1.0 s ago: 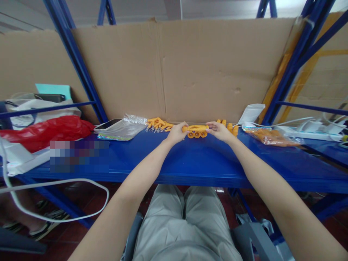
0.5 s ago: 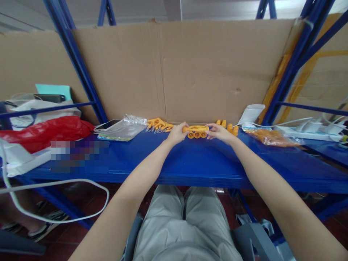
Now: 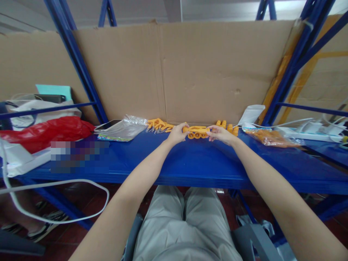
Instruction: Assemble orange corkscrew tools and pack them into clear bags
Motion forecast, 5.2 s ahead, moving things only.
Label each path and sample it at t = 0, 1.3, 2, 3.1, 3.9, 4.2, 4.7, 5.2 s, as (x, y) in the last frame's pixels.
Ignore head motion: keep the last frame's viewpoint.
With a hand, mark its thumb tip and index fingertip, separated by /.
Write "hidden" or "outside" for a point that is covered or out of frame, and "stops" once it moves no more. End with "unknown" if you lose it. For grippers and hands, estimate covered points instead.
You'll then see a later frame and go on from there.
right hand: (203, 132)/(205, 132) (203, 134)/(200, 130) (205, 123)/(206, 132) (205, 124)/(201, 133) (205, 125)/(204, 138) (203, 129)/(203, 132) (205, 124)/(206, 134) (206, 124)/(203, 136)

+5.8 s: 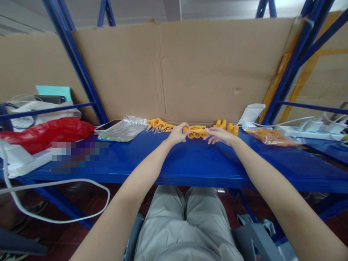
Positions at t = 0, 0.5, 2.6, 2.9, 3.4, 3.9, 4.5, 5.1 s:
orange corkscrew with cap: (195, 130) (186, 129) (186, 134) stops
orange corkscrew handle with metal spiral: hidden hidden hidden hidden hidden (172, 126) (163, 132) (166, 137)
left hand: (190, 133)/(189, 129) (182, 130)/(184, 127) (168, 133)/(175, 129) (170, 132)/(177, 128) (175, 129)/(178, 130) (171, 121)/(172, 119) (162, 128)/(162, 126) (168, 133)/(164, 135)
right hand: (203, 128)/(203, 133) (203, 139)/(211, 141) (220, 128)/(218, 121) (217, 134)/(215, 125) (214, 132)/(213, 128) (216, 129)/(214, 130) (215, 129)/(213, 131) (212, 134)/(212, 129)

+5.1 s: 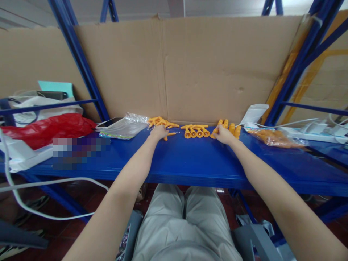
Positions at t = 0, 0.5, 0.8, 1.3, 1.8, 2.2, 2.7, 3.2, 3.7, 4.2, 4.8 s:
orange corkscrew handle with metal spiral: (167, 136) (167, 136) (166, 132) (181, 127) (183, 128) (184, 128) (185, 129) stops
orange corkscrew cap: (214, 133) (214, 133) (214, 133) (207, 130) (207, 130) (207, 130) (206, 129) (204, 130) stops
left hand: (169, 131)/(166, 133) (167, 140)/(166, 141) (164, 134)/(164, 133) (179, 130)/(182, 127) (181, 131)/(184, 127) (181, 131)/(184, 128) (182, 131)/(184, 128) (185, 131)/(187, 128) stops
right hand: (214, 134)/(213, 129) (211, 137)/(213, 136) (212, 136)/(212, 134) (207, 133)/(203, 128) (208, 132)/(205, 128) (208, 132)/(204, 127) (208, 131)/(203, 126) (204, 132)/(199, 127) (203, 130)/(201, 123) (205, 129)/(203, 122) (202, 130)/(204, 128)

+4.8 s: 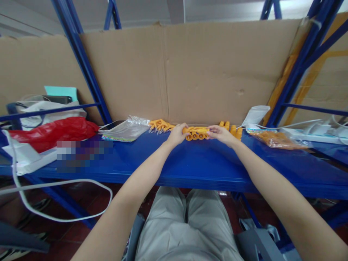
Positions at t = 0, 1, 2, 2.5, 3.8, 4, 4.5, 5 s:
right hand: (204, 132)/(205, 130) (206, 124)/(206, 133) (208, 121)/(209, 133) (206, 124)/(207, 133) (204, 127)/(204, 129) (203, 131)/(203, 127) (203, 128)/(203, 130) (202, 132)/(203, 128)

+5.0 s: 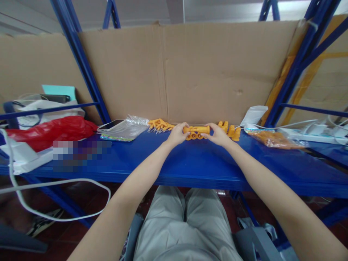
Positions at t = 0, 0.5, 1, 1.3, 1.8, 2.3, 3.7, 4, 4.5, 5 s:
orange corkscrew handle with metal spiral: (189, 130) (190, 130) (189, 131) (189, 131) (188, 131) (187, 131) (189, 131) (188, 125) (201, 127) (202, 129)
left hand: (188, 133)/(189, 129) (189, 133)/(190, 129) (188, 133)/(190, 129) (187, 133)/(189, 129) (186, 133)/(188, 130) (186, 133)/(188, 129) (186, 133)/(188, 128) (185, 131)/(189, 121) (187, 142)/(190, 134) (193, 143)/(196, 135)
right hand: (201, 131)/(202, 127) (205, 132)/(201, 128) (202, 134)/(199, 130) (204, 134)/(200, 126) (204, 135)/(201, 128) (204, 135)/(200, 128) (201, 139)/(202, 136) (202, 132)/(203, 130) (205, 131)/(209, 132) (205, 134)/(205, 134)

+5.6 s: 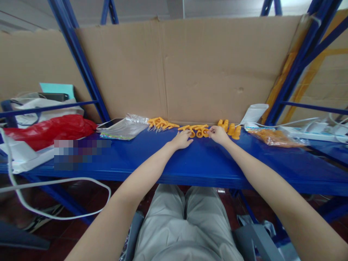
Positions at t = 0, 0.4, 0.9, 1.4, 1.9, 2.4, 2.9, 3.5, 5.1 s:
left hand: (192, 140)/(194, 135) (191, 140)/(193, 137) (190, 139)/(192, 136) (190, 139)/(192, 136) (189, 138)/(192, 135) (186, 136)/(190, 133) (187, 137)/(191, 135) (187, 136)/(191, 134) (183, 134)/(185, 129)
right hand: (207, 131)/(206, 133) (201, 131)/(200, 135) (198, 136)/(194, 132) (197, 138)/(194, 136) (198, 139)/(193, 135) (198, 136)/(192, 136) (195, 135)/(193, 133) (198, 135)/(195, 136) (208, 137)/(207, 128)

